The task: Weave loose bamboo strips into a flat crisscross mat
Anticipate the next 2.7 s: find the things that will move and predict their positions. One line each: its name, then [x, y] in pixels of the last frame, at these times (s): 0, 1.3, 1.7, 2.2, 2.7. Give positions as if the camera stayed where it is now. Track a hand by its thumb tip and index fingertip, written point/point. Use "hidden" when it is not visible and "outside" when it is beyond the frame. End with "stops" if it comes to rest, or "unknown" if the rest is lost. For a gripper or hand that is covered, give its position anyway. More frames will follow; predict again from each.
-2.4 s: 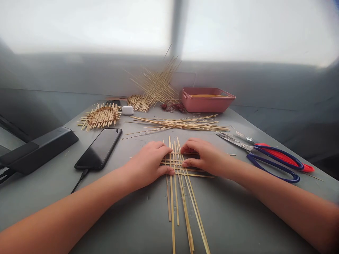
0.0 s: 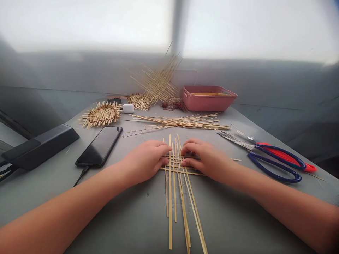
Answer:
left hand: [168, 159]/[171, 158] [170, 171]/[173, 159] [169, 172]/[173, 159] [168, 171]/[173, 155] [173, 163]/[173, 158]
right hand: [182, 161]/[182, 158] [184, 178]/[178, 151] [183, 178]/[178, 150] [182, 168]/[179, 156] [177, 166]/[176, 160]

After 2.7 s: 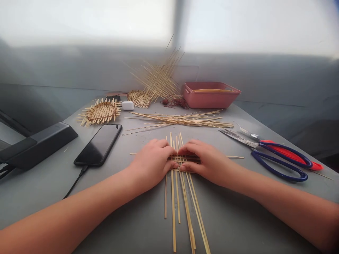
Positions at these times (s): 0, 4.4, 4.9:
left hand: [175, 162]/[175, 157] [174, 161]/[172, 165] [167, 159]/[171, 168]
right hand: [180, 165]/[179, 159] [190, 161]/[189, 170] [190, 164]/[190, 172]

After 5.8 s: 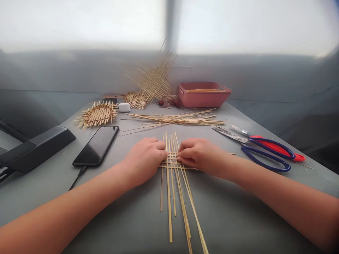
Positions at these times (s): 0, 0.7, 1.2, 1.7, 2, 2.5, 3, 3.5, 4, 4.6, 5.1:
crisscross bamboo mat with long loose ends: [172, 159] [172, 160] [172, 160] [172, 160] [173, 160] [173, 160] [172, 159] [172, 157] [176, 153] [170, 151] [162, 143]
left hand: [160, 156]/[163, 163] [166, 161]/[162, 164] [162, 161]/[162, 165] [164, 162]/[164, 165] [165, 164]/[167, 164] [163, 162]/[165, 163] [165, 169]/[166, 161] [164, 168]/[167, 156] [172, 155]/[173, 161] [178, 142]/[183, 146] [166, 137]/[171, 136]
right hand: [179, 157]/[183, 165] [181, 164]/[182, 167] [181, 163]/[183, 169] unknown

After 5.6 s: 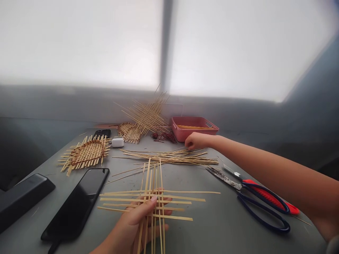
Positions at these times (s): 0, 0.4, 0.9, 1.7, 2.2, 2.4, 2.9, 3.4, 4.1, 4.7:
crisscross bamboo mat with long loose ends: [154, 201] [154, 200] [154, 200] [154, 200] [154, 200] [154, 200] [154, 200] [153, 200] [152, 211] [155, 217]
short bamboo strip: hidden hidden hidden hidden hidden hidden hidden [187, 152] [190, 174] [181, 181]
long thin bamboo strip: hidden hidden [168, 146] [169, 143] [166, 145] [166, 146] [164, 144] [161, 152] stops
left hand: [157, 195]/[163, 195] [156, 194]/[163, 191] [157, 194]/[163, 193] [156, 194]/[161, 193] [155, 195]/[161, 194] [155, 195]/[162, 193] [155, 196]/[162, 195] [155, 196]/[161, 194] [157, 205]/[155, 189] [161, 213]/[161, 195]
right hand: [191, 149]/[189, 150] [188, 149]/[186, 150] [181, 147]/[181, 148] [178, 147]/[173, 144] [177, 145]/[175, 146] [177, 146]/[178, 147] [176, 149]/[177, 150] [177, 150]/[177, 150] [181, 178]/[181, 181] [177, 183]/[176, 185]

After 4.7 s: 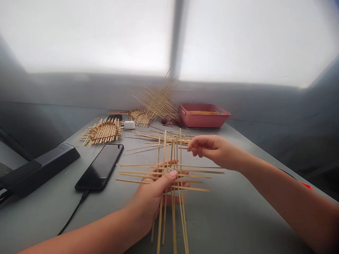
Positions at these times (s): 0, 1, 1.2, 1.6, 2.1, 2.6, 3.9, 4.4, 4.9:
crisscross bamboo mat with long loose ends: [171, 176] [170, 177] [172, 178] [171, 178] [172, 178] [172, 180] [174, 182] stops
short bamboo strip: [194, 148] [193, 150] [194, 151] [192, 153] [191, 154] [191, 154] [191, 159] [191, 157] [187, 160]
left hand: [176, 170]/[175, 161] [177, 171]/[174, 161] [177, 173]/[175, 162] [177, 172]/[174, 162] [178, 172]/[175, 163] [174, 169]/[178, 164] [182, 175]/[181, 165] [172, 165]/[185, 165] [178, 169]/[186, 167]
right hand: [191, 148]/[188, 152] [189, 149]/[189, 153] [188, 151]/[187, 154] [188, 154]/[195, 161] [185, 154]/[190, 160] [185, 155]/[185, 156] [185, 162]/[193, 167] [186, 159]/[187, 160] [186, 164]/[191, 155]

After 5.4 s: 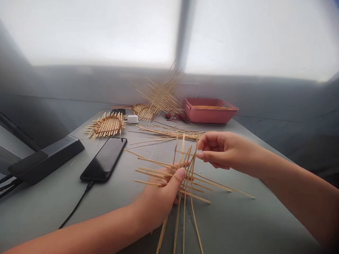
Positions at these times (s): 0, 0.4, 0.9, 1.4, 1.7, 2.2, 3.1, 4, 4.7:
crisscross bamboo mat with long loose ends: [181, 179] [178, 177] [178, 177] [188, 178] [185, 181] [185, 182] [183, 181] [184, 180] [185, 179]
short bamboo strip: [194, 155] [188, 150] [189, 150] [180, 156] [183, 160] [182, 161] [183, 161] [187, 161] [187, 160]
left hand: [185, 168]/[188, 163] [179, 161]/[187, 160] [183, 161]/[191, 162] [200, 202]/[176, 234] [181, 184]/[177, 164] [182, 185]/[178, 170] [181, 186]/[172, 172] [181, 186]/[173, 166] [181, 186]/[174, 157]
right hand: [195, 159]/[203, 155] [198, 157]/[202, 157] [196, 153]/[198, 156] [192, 156]/[191, 159] [189, 160]/[188, 162] [189, 166]/[196, 172] [195, 201]/[180, 166] [208, 162]/[198, 150] [202, 160]/[197, 164]

